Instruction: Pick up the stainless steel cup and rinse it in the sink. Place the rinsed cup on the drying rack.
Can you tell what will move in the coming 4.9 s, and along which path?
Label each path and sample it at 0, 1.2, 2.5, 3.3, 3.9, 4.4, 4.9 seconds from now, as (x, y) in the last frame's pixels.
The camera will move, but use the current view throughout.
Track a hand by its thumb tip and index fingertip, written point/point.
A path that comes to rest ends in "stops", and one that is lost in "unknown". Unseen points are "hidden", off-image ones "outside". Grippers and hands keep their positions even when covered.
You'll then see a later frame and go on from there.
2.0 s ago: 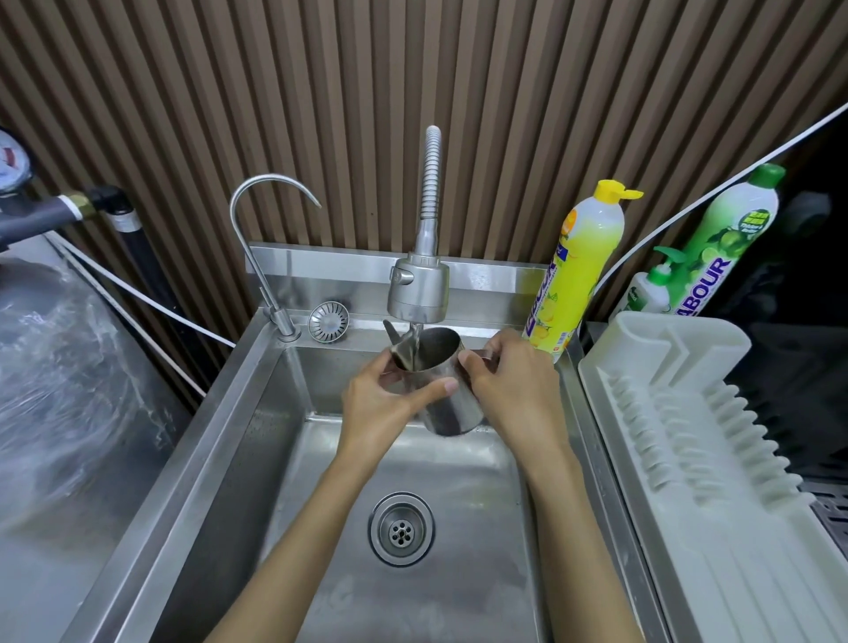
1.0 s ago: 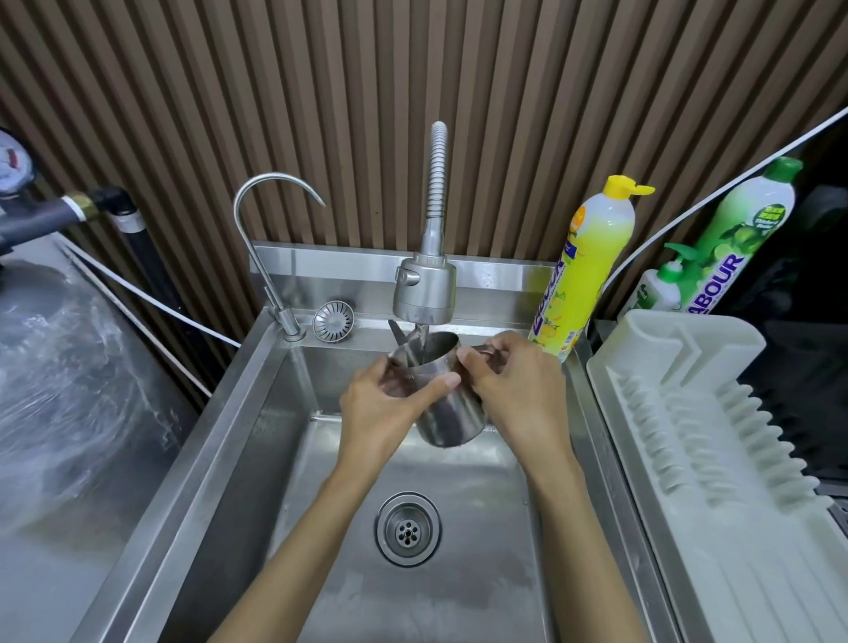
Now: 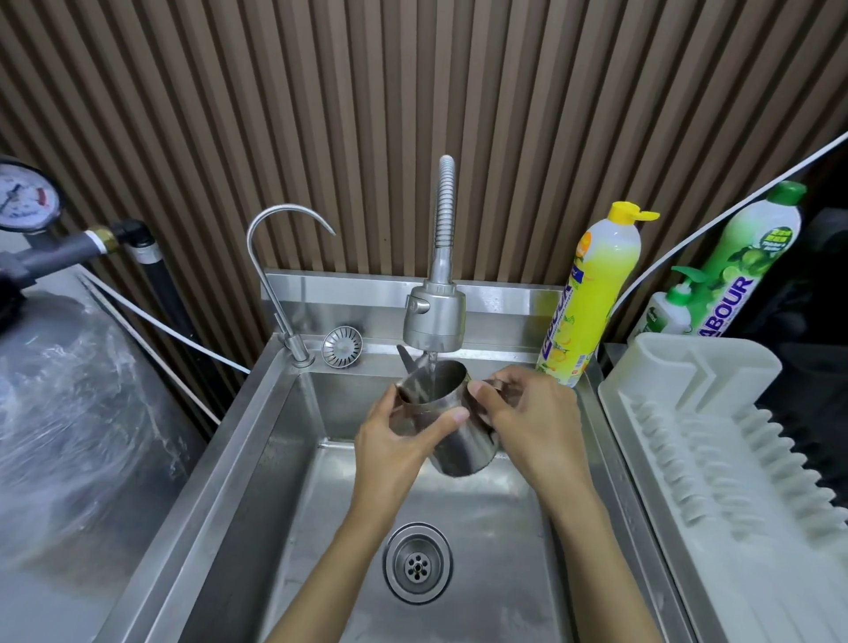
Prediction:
small stainless steel cup: (448, 418) (451, 382) (399, 379) (450, 403) (456, 391) (551, 412) (836, 441)
left hand: (465, 415)/(440, 388) (473, 405)/(437, 352) (443, 389)/(395, 336) (395, 414)/(413, 412) (467, 399)/(465, 402) (586, 456)/(549, 351) (776, 452)/(786, 377)
right hand: (471, 375)/(477, 389) (482, 368)/(491, 379) (443, 379)/(442, 396) (449, 387)/(445, 374) (469, 423)/(462, 397) (570, 435)/(601, 356) (830, 444)/outside

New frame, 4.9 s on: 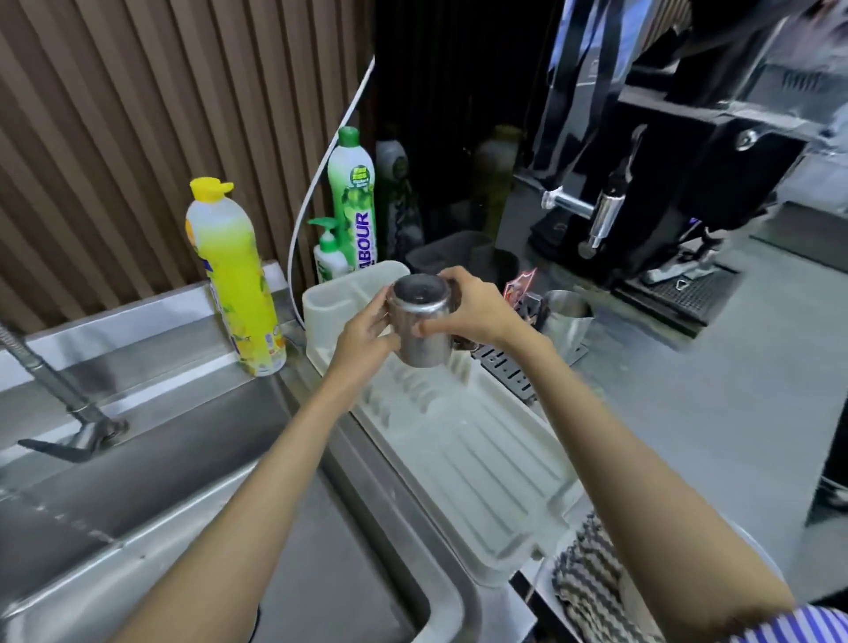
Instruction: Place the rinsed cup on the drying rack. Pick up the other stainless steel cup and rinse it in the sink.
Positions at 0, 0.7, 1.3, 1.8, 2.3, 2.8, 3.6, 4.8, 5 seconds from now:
small stainless steel cup: (423, 320) (405, 346) stops
larger stainless steel cup: (562, 323) (562, 323) (562, 323) (558, 326) (573, 326) (550, 325) (84, 495) outside (65, 497)
left hand: (399, 346)/(388, 287) (384, 359)/(387, 324) (537, 305)/(554, 280) (538, 317)/(535, 313) (583, 345)/(576, 330) (564, 348)/(543, 291) (120, 526)/(47, 479) (30, 487)/outside (66, 476)/(10, 480)
right hand: (412, 327)/(433, 281) (406, 360)/(412, 317) (541, 335)/(529, 333) (568, 322)/(556, 346) (575, 345)/(568, 352) (603, 318)/(613, 329) (137, 455)/(137, 464) (38, 442)/(36, 456) (59, 423)/(89, 432)

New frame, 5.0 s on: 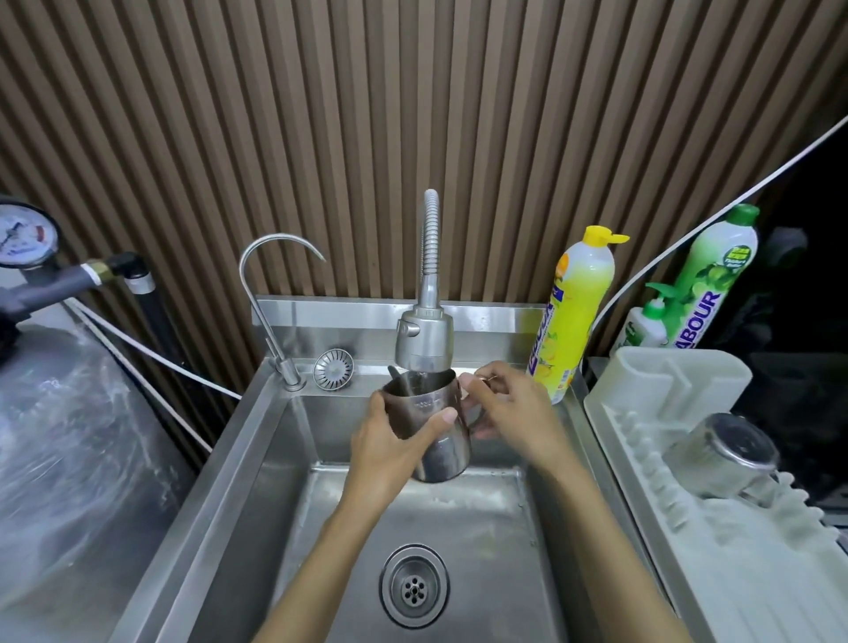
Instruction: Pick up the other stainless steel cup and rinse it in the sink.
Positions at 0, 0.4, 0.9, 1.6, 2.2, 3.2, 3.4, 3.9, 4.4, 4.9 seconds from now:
larger stainless steel cup: (428, 424) (424, 380) (426, 435) (412, 404) (430, 385) (417, 383) (402, 399) (452, 423) (397, 403) (446, 404)
left hand: (459, 414)/(416, 395) (454, 404)/(410, 336) (454, 426)/(420, 402) (448, 415)/(396, 362) (456, 413)/(409, 349) (440, 411)/(402, 342) (437, 420)/(390, 355) (462, 445)/(438, 402) (438, 404)/(394, 359) (455, 428)/(426, 382)
right hand: (461, 374)/(467, 389) (465, 367)/(469, 376) (461, 383)/(467, 398) (447, 395)/(443, 403) (470, 379)/(471, 387) (455, 385)/(456, 388) (438, 398)/(438, 408) (479, 390)/(489, 402) (440, 391)/(440, 404) (481, 377)/(485, 385)

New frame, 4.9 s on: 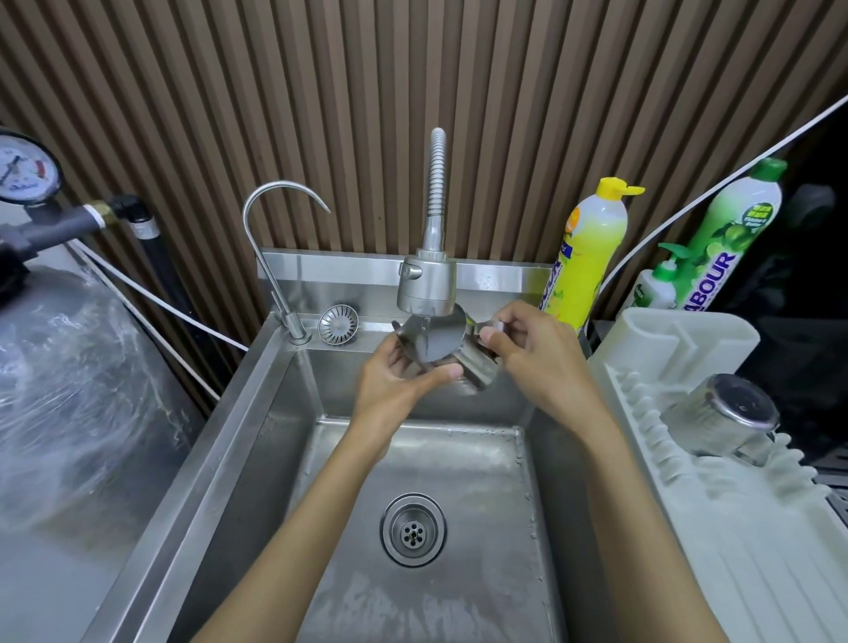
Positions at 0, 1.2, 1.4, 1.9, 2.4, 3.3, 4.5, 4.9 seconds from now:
larger stainless steel cup: (447, 349) (416, 330) (397, 334) (439, 346) (399, 355) (404, 360) (462, 340) (423, 365)
left hand: (455, 374)/(428, 330) (447, 353)/(406, 291) (438, 346)/(390, 295) (448, 374)/(421, 324) (429, 364)/(390, 311) (438, 367)/(396, 317) (443, 430)/(434, 414) (447, 395)/(407, 347)
right hand: (482, 324)/(487, 331) (464, 326)/(467, 331) (449, 330)/(446, 342) (476, 328)/(485, 337) (444, 345)/(446, 357) (446, 348)/(451, 361) (461, 373)/(446, 368) (460, 372)/(474, 378)

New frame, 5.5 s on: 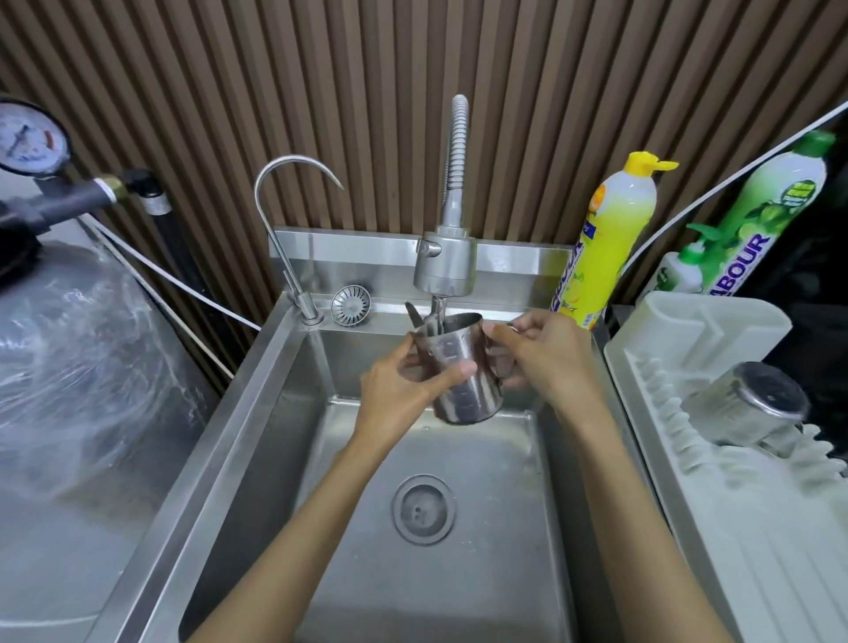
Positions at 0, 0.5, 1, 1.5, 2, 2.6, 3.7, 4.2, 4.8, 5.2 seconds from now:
larger stainless steel cup: (457, 369) (429, 330) (457, 340) (421, 345) (443, 321) (451, 373) (460, 337) (417, 373) (432, 315) (420, 358)
left hand: (478, 367)/(448, 336) (451, 363)/(405, 285) (472, 373)/(440, 327) (454, 356)/(388, 296) (468, 342)/(421, 288) (464, 370)/(434, 356) (474, 361)/(449, 316) (446, 348)/(404, 323) (463, 346)/(425, 282) (457, 325)/(410, 344)
right hand: (485, 321)/(506, 341) (468, 340)/(472, 349) (487, 325)/(501, 333) (464, 336)/(468, 347) (488, 316)/(500, 322) (471, 332)/(488, 343) (488, 324)/(504, 331) (453, 334)/(464, 354) (467, 328)/(486, 336) (457, 336)/(451, 360)

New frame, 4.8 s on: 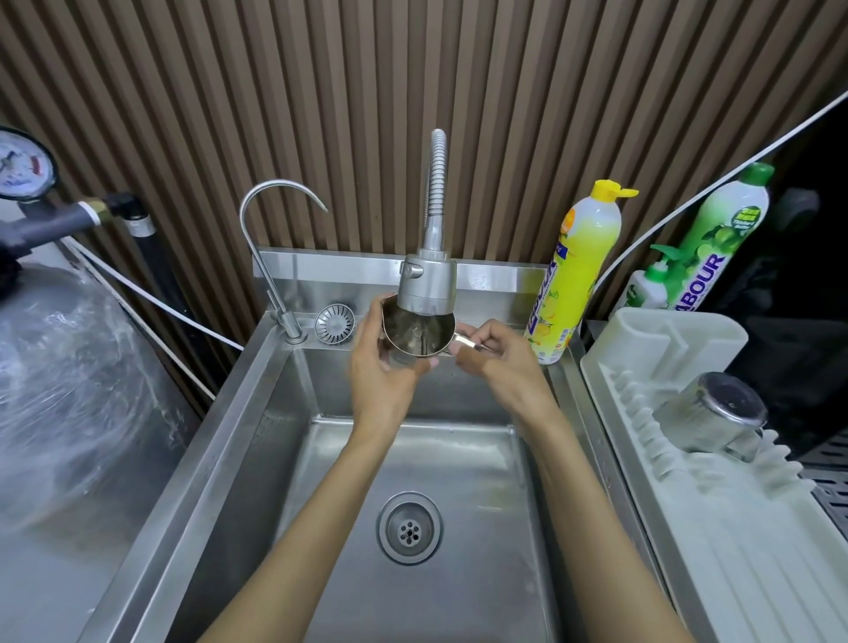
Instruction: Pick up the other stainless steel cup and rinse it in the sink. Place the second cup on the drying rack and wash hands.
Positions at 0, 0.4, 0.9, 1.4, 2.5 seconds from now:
larger stainless steel cup: (415, 333) (404, 374) (465, 425) (630, 395) (777, 481)
left hand: (445, 362)/(408, 301) (439, 342)/(394, 360) (514, 446)/(509, 392) (677, 439)/(637, 355) (673, 394)/(669, 401)
right hand: (449, 345)/(467, 352) (440, 352)/(434, 376) (506, 412)/(504, 417) (666, 411)/(640, 418) outside/(838, 456)

